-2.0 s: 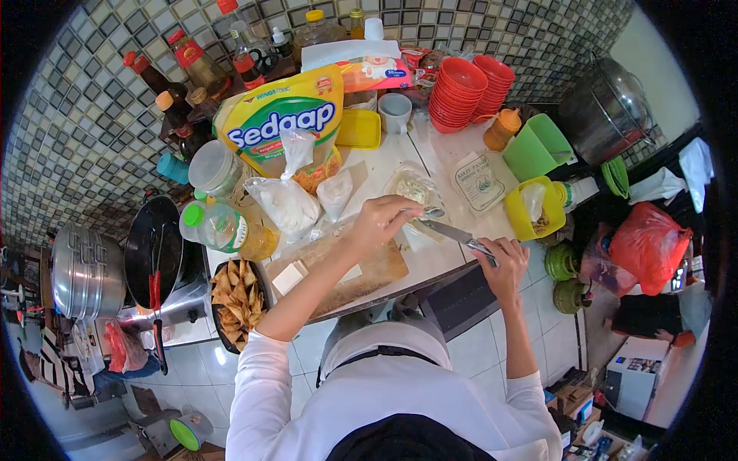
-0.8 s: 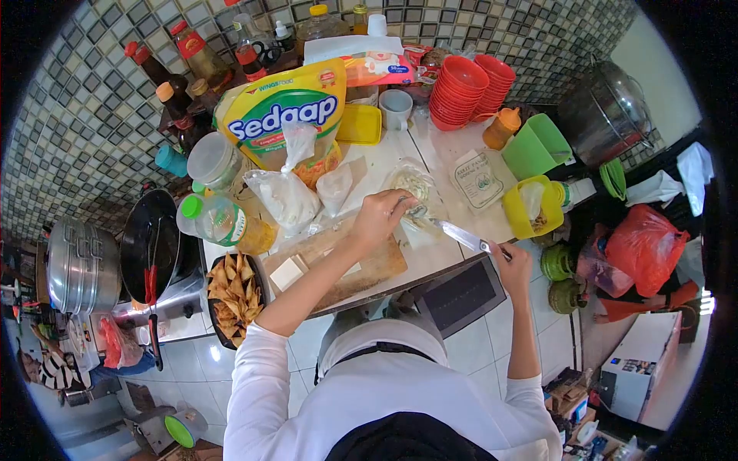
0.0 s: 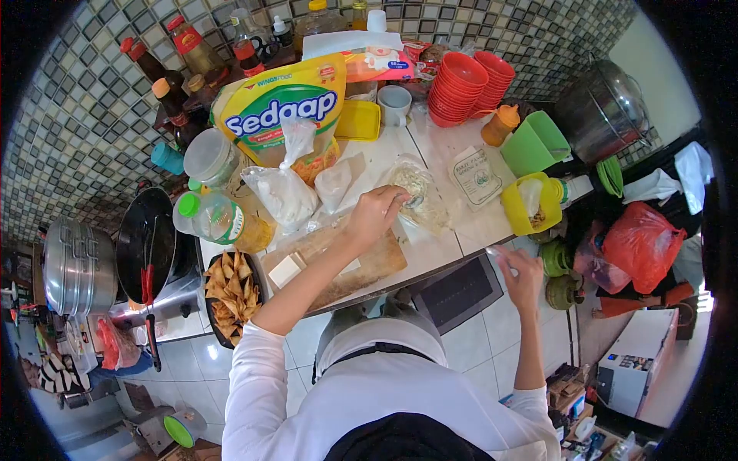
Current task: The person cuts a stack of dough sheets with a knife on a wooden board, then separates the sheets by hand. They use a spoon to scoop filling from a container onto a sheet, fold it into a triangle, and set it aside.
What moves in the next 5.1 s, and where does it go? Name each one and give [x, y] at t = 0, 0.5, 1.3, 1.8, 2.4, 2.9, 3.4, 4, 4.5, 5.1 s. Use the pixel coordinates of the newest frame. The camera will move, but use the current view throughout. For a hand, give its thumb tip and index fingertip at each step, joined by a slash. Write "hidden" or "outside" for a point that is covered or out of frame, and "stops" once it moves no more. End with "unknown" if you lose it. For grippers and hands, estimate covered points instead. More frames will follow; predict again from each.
steel kitchen knife: [496, 256] [485, 260] [470, 174] stops
metal spoon: [406, 201] [405, 198] [407, 202] [423, 209] [441, 217] [447, 217] [427, 221] [430, 225] [443, 224] [425, 226]
square white dough sheet: [352, 266] [352, 266] [352, 266] [352, 266] [340, 253] [344, 250] [372, 264] [438, 276] stops
left hand: [403, 197]/[404, 194] [400, 198]/[402, 195] [409, 208]/[408, 200] [426, 226]/[423, 209] [350, 273]/[331, 241] [343, 265]/[334, 257] [375, 280]/[377, 272] [439, 281]/[439, 271] [436, 283]/[440, 260] [436, 279]/[436, 257]
right hand: [501, 260]/[502, 248] [507, 283]/[505, 269] [481, 202]/[484, 187] [423, 215]/[421, 204] [452, 218]/[449, 217] [461, 208]/[452, 214] [436, 221]/[432, 220] [443, 226]/[435, 225] [459, 217]/[451, 220] [441, 220]/[433, 223]

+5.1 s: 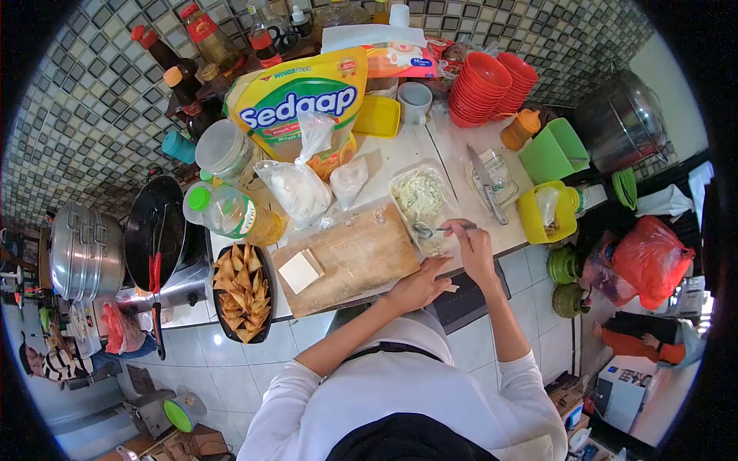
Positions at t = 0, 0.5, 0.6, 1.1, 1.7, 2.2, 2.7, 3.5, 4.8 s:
metal spoon: [441, 229] [449, 235] [454, 232] [493, 210] [447, 232] [448, 249] [452, 251] [460, 244] [432, 231]
square white dough sheet: [449, 287] [448, 286] [449, 286] [417, 265] [414, 229] [420, 229] [422, 233] [419, 238] [360, 237]
left hand: [447, 284]/[449, 261] [447, 283]/[449, 260] [447, 283]/[450, 261] [417, 264]/[425, 261] [399, 233]/[412, 225] [408, 234]/[422, 231] [408, 236]/[421, 237] [403, 243]/[416, 237] [348, 247]/[356, 242]
right hand: [458, 225]/[449, 227] [466, 225]/[455, 231] [475, 220]/[460, 227] [526, 200]/[507, 204] [460, 238]/[455, 233] [459, 272]/[449, 257] [462, 276]/[455, 262] [480, 254]/[473, 248] [439, 230]/[436, 230]

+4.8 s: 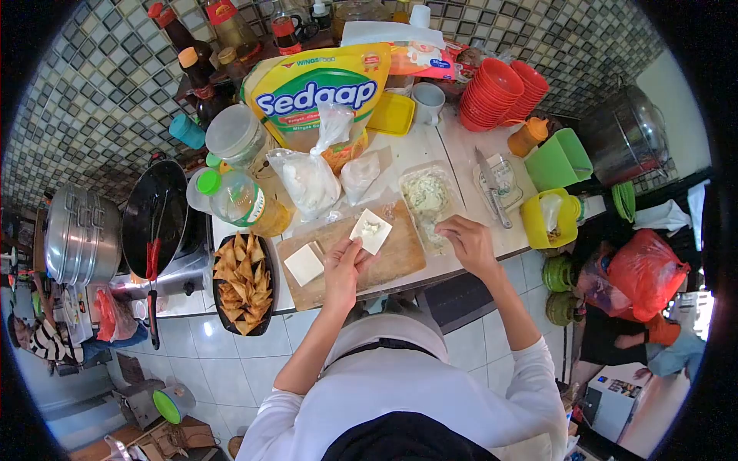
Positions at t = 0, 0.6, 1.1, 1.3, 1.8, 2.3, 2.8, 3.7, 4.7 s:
metal spoon: [442, 229] [445, 223] [447, 220] [460, 217] [460, 228] [455, 249] [455, 251] [460, 224] [443, 222]
square white dough sheet: [370, 232] [372, 233] [373, 234] [375, 235] [419, 223] [424, 219] [422, 219] [407, 210] [367, 220]
left hand: [357, 241]/[365, 237] [360, 242]/[367, 237] [358, 243]/[368, 239] [362, 242]/[371, 241] [404, 227]/[415, 230] [410, 224]/[416, 234] [408, 226]/[418, 231] [390, 219]/[402, 209] [359, 232]/[359, 213]
right hand: [449, 229]/[445, 229] [459, 215]/[453, 219] [468, 213]/[456, 216] [485, 208]/[470, 213] [480, 233]/[474, 229] [456, 278]/[456, 261] [458, 277]/[458, 260] [464, 248]/[460, 236] [454, 223]/[447, 222]

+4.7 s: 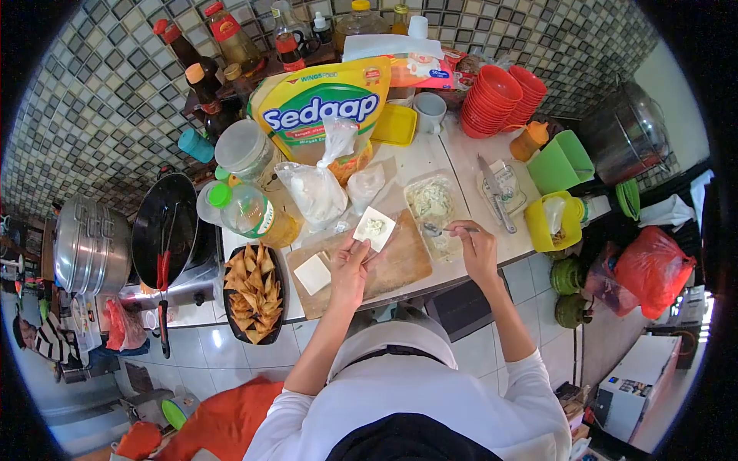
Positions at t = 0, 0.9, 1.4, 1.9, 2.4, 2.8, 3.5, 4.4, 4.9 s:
metal spoon: [447, 229] [464, 222] [450, 241] [455, 246] [485, 223] [489, 222] [464, 242] stops
square white dough sheet: [374, 229] [378, 234] [415, 231] [417, 230] [418, 231] [416, 231] [378, 259] [326, 278] [320, 275]
left hand: [366, 242]/[366, 223] [371, 249]/[372, 235] [408, 243]/[413, 230] [407, 244]/[415, 231] [409, 246]/[411, 225] [403, 246]/[409, 226] [349, 273]/[362, 264] [312, 298]/[323, 291] [308, 289]/[314, 298]
right hand: [458, 230]/[451, 229] [492, 214]/[476, 218] [466, 250]/[460, 244] [473, 257]/[464, 249] [525, 222]/[506, 220] [522, 223]/[510, 219] [399, 291]/[387, 288] [319, 303]/[319, 301] [308, 287]/[314, 280]

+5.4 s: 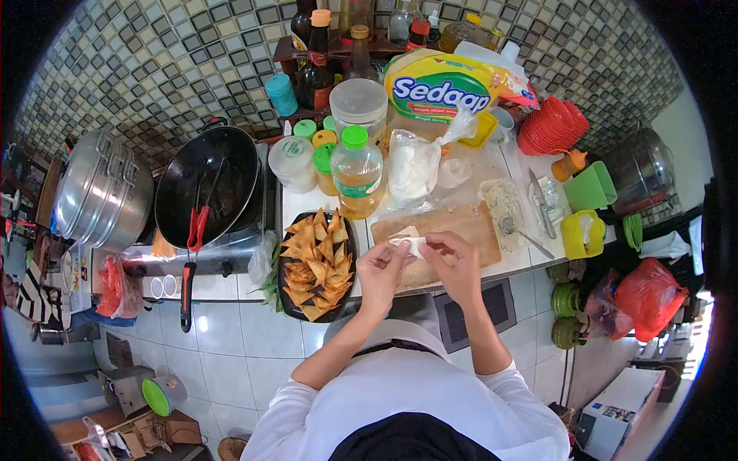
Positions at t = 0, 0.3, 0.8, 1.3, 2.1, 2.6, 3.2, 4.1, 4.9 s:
metal spoon: [526, 236] [526, 236] [526, 236] [526, 236] [523, 238] [524, 234] [511, 235] [526, 235] [522, 240]
square white dough sheet: [409, 245] [422, 252] [427, 262] [433, 262] [476, 216] stops
square white dough sheet: hidden hidden hidden hidden [410, 242] [409, 241] [514, 305] hidden hidden
left hand: [405, 243]/[410, 249] [406, 242]/[416, 242] [428, 260]/[424, 243] [424, 257]/[426, 246] [417, 257]/[399, 228] [408, 254]/[406, 243] [511, 305]/[511, 300] [502, 295]/[495, 293] [500, 295]/[492, 293]
right hand: [423, 248]/[425, 240] [430, 250]/[433, 243] [438, 266]/[441, 251] [441, 263]/[443, 251] [517, 240]/[522, 234] [547, 236]/[540, 234] [520, 250]/[520, 241] [539, 241]/[536, 237] [539, 248]/[535, 243]

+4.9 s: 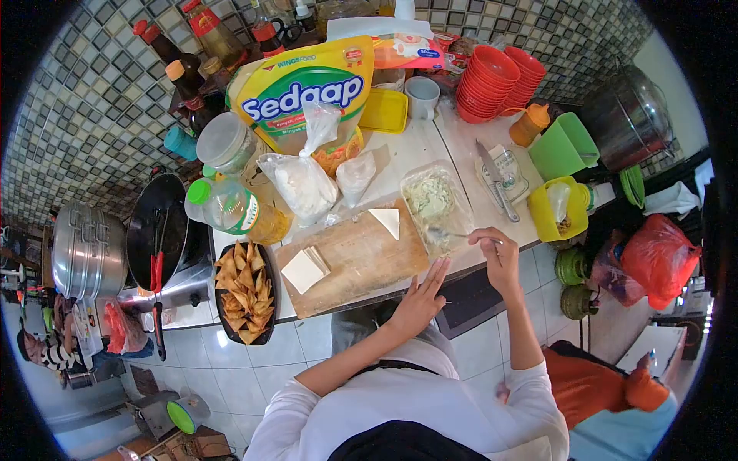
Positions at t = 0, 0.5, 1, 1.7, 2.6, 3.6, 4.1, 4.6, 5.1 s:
metal spoon: [460, 235] [469, 238] [457, 237] [460, 230] [450, 269] [444, 269] [450, 271] [446, 281] [451, 276]
square white dough sheet: hidden hidden hidden [444, 302] [415, 235] [410, 235] [413, 240] [416, 245] [415, 246]
left hand: [440, 303]/[430, 302] [440, 303]/[430, 303] [438, 302]/[430, 301] [440, 304]/[429, 304] [409, 247]/[414, 225] [405, 251]/[409, 230] unknown
right hand: [477, 247]/[469, 241] [487, 235]/[480, 236] [478, 235]/[469, 237] [494, 222]/[476, 226] [468, 275]/[470, 260] [487, 288]/[479, 261] [502, 289]/[486, 264] [489, 299]/[480, 271] [505, 291]/[490, 266]

